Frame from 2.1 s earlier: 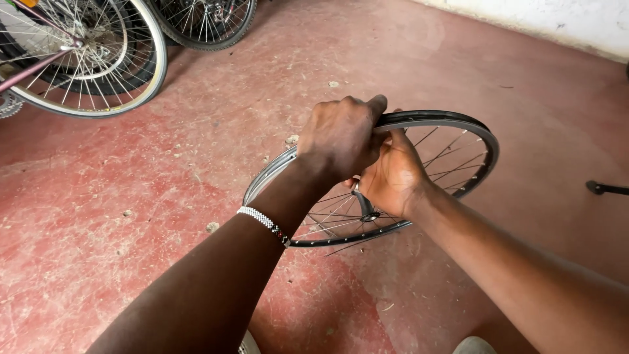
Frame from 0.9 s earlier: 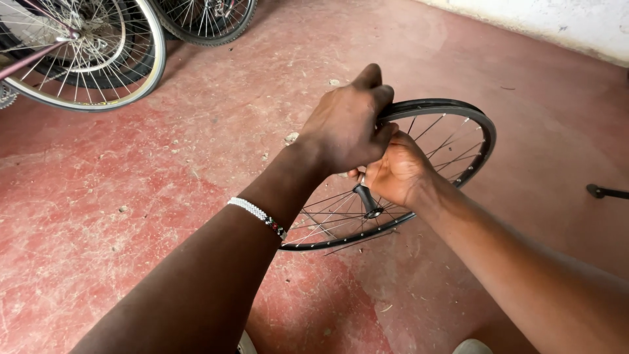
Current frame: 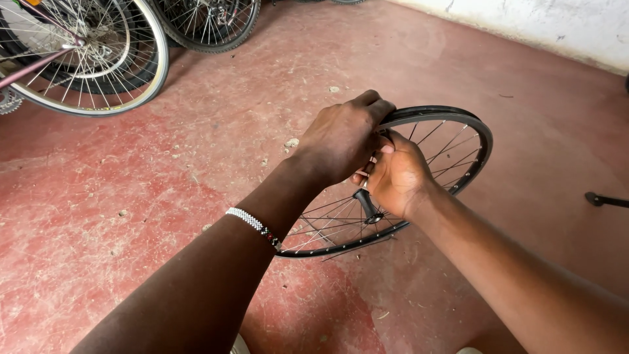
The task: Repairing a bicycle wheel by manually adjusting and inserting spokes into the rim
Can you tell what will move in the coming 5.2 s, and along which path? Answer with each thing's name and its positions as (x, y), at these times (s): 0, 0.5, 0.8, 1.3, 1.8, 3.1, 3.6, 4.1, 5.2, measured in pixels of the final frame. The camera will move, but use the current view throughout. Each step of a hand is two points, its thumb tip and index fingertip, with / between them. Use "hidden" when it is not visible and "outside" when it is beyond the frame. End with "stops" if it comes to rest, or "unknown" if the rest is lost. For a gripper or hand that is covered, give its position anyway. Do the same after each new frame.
left hand: (375, 141)/(386, 119) (379, 155)/(387, 123) (373, 148)/(379, 122) (383, 143)/(386, 120) (368, 140)/(377, 116) (389, 140)/(405, 115) (388, 129)/(395, 109) (397, 123)/(400, 113) (382, 135)/(384, 111)
right hand: (377, 133)/(392, 145) (379, 137)/(393, 149) (385, 126)/(397, 149) (395, 125)/(387, 136) (381, 133)/(388, 140) (389, 143)/(402, 150) (376, 157)/(370, 142) (385, 155)/(375, 164) (371, 151)/(378, 141)

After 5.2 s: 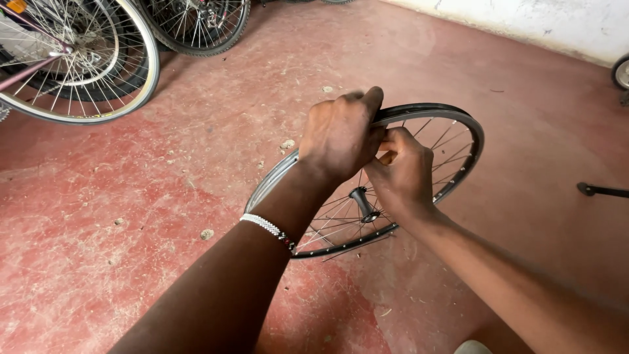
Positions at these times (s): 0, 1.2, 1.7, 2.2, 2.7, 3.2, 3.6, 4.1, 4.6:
left hand: (372, 133)/(374, 109) (367, 137)/(368, 121) (366, 138)/(367, 112) (383, 151)/(393, 124) (369, 146)/(367, 113) (383, 144)/(389, 126) (373, 144)/(378, 121) (378, 138)/(382, 118) (377, 130)/(385, 114)
right hand: (361, 149)/(368, 139) (374, 148)/(364, 150) (373, 139)/(359, 146) (376, 132)/(369, 139) (378, 133)/(379, 140) (375, 143)/(379, 145) (382, 133)/(391, 135) (382, 136)/(388, 136) (391, 128)/(382, 136)

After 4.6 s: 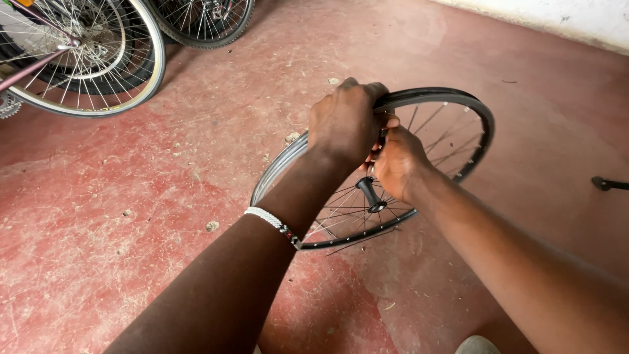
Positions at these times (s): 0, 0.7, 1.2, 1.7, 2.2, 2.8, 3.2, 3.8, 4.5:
small black and metal spoke wrench: (381, 136) (382, 137) (384, 132) hidden hidden hidden hidden (374, 124) hidden
left hand: (376, 120)/(384, 104) (383, 125)/(378, 113) (382, 116)/(377, 110) (389, 121)/(370, 115) (384, 133)/(391, 108) (370, 125)/(368, 103) (377, 123)/(361, 110) (381, 108)/(374, 104) (387, 107)/(370, 107)
right hand: (391, 118)/(382, 126) (390, 118)/(376, 126) (389, 111)/(382, 119) (390, 107)/(371, 116) (393, 101)/(384, 112) (387, 107)/(381, 119) (376, 120)/(366, 126) (371, 124)/(366, 129) (363, 132)/(371, 120)

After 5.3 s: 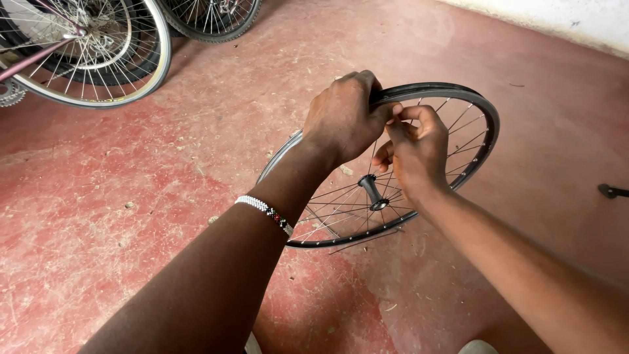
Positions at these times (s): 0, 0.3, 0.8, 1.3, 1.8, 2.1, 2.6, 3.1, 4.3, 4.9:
small black and metal spoke wrench: hidden hidden hidden hidden hidden hidden hidden (414, 120) (398, 142) (398, 144)
left hand: (389, 112)/(376, 104) (380, 108)/(368, 98) (377, 106)/(371, 95) (385, 111)/(377, 104) (386, 114)/(374, 103) (391, 116)/(378, 108) (399, 112)/(387, 106) (397, 104)/(383, 99) (395, 99)/(389, 97) (396, 106)/(391, 101)
right hand: (392, 116)/(395, 116) (373, 129)/(376, 113) (366, 123)/(368, 117) (375, 125)/(376, 117) (387, 115)/(385, 118) (378, 138)/(373, 117) (393, 114)/(384, 119) (394, 122)/(395, 106) (389, 118)/(386, 105) (387, 118)/(386, 113)

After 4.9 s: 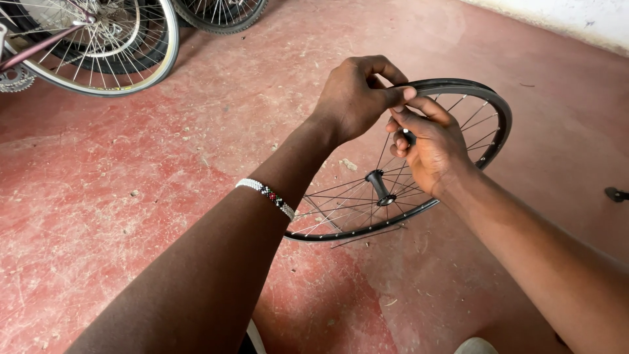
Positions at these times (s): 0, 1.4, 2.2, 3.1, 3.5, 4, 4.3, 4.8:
left hand: (408, 97)/(403, 93) (406, 94)/(399, 93) (405, 91)/(395, 92) (400, 89)/(396, 86) stops
right hand: (397, 110)/(397, 105) (400, 107)/(393, 100) (401, 106)/(393, 96) (395, 105)/(401, 94) (390, 104)/(385, 97) (395, 100)/(388, 93) (393, 106)/(398, 93) (391, 109)/(395, 89)

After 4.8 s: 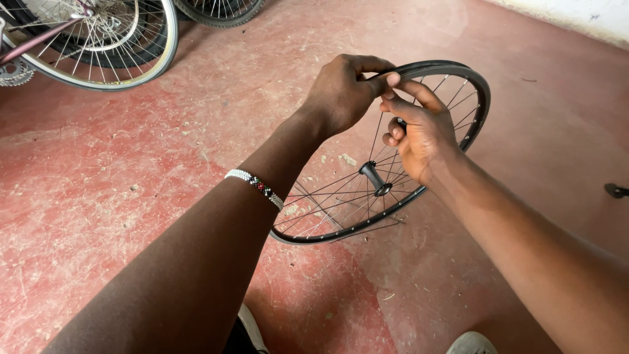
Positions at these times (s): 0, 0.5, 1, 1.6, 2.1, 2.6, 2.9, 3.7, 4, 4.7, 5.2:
black bicycle wheel without tire: (377, 157) (377, 158) (375, 157) (376, 159) (375, 157) (367, 160) (360, 161) (369, 163) stops
small black and metal spoke wrench: (401, 124) (401, 126) (398, 123) (398, 126) (397, 126) (377, 134) (419, 114) (410, 108) (408, 111) (408, 112) (401, 122)
left hand: (395, 77)/(393, 77) (392, 78)/(391, 78) (393, 78)/(390, 77) (396, 79)/(395, 79) (393, 78)/(391, 77) (376, 75)/(370, 75) (367, 70)/(366, 88) (377, 76)/(380, 83) (369, 74)/(392, 68) (371, 73)/(374, 73) (358, 91)/(385, 91)
right hand: (388, 102)/(393, 82) (393, 93)/(384, 87) (387, 94)/(386, 88) (391, 99)/(391, 83) (388, 97)/(391, 86) (356, 132)/(350, 123) (397, 103)/(397, 97) (412, 54)/(388, 85) (402, 58)/(386, 82) (393, 66)/(385, 84) (395, 91)/(378, 106)

